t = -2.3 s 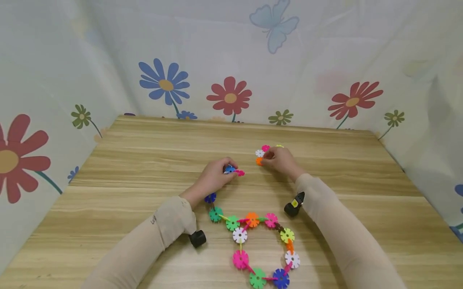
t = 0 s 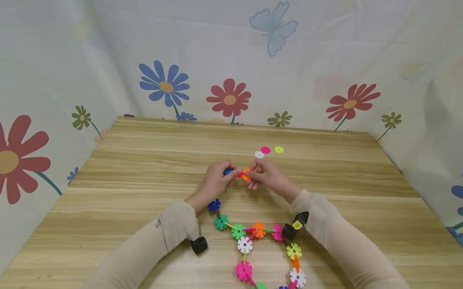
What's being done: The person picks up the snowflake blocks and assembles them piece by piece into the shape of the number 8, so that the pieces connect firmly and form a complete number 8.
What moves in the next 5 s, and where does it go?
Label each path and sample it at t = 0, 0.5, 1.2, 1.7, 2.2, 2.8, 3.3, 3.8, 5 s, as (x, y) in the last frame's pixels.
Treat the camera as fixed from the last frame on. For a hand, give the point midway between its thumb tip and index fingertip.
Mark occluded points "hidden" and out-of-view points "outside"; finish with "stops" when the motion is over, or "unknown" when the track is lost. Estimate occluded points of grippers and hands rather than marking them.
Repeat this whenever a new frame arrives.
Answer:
multicolored snowflake block assembly: (258, 230) (255, 224) (255, 218) (254, 219) (254, 219) (254, 220) (255, 218) (255, 218) (269, 211)
white snowflake block: (259, 154) (259, 154) (259, 154) (257, 153) (257, 155) (256, 156) (255, 166) (250, 175) (245, 171)
right hand: (243, 172) (246, 168) (258, 156) (253, 154) (254, 155) (253, 156) (252, 167) (247, 177) (242, 173)

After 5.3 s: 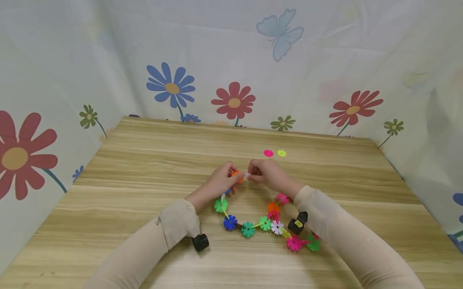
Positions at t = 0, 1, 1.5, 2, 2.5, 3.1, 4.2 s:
pink snowflake block: (268, 153) (268, 153) (267, 153) (267, 153) (272, 154) (268, 155) (258, 179)
right hand: (244, 176) (263, 158) (264, 152) (264, 154) (267, 152) (264, 153) (254, 175)

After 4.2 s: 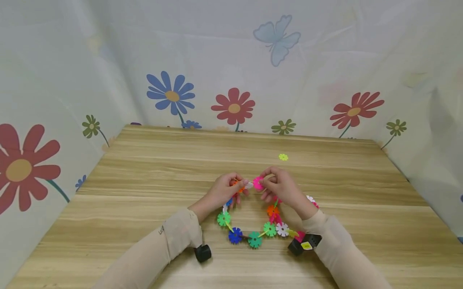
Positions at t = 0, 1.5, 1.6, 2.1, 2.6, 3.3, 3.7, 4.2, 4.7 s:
white snowflake block: (247, 185) (248, 187) (247, 187) (244, 183) (241, 188) stops
pink snowflake block: (258, 184) (255, 187) (255, 187) (251, 184) (248, 188) stops
left hand: (242, 182) (245, 184) (246, 183) (245, 178) (246, 186) (246, 190) stops
right hand: (255, 179) (254, 183) (255, 183) (273, 168) (284, 155) (279, 156) (280, 157) (281, 156) (282, 152)

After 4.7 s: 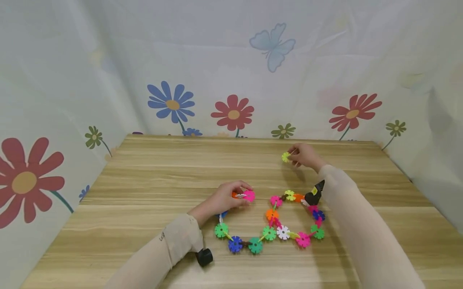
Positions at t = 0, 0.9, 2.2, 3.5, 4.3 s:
yellow snowflake block: (286, 157) (274, 170) (256, 194) stops
right hand: (282, 156) (270, 171) (256, 196) (258, 192) (264, 206)

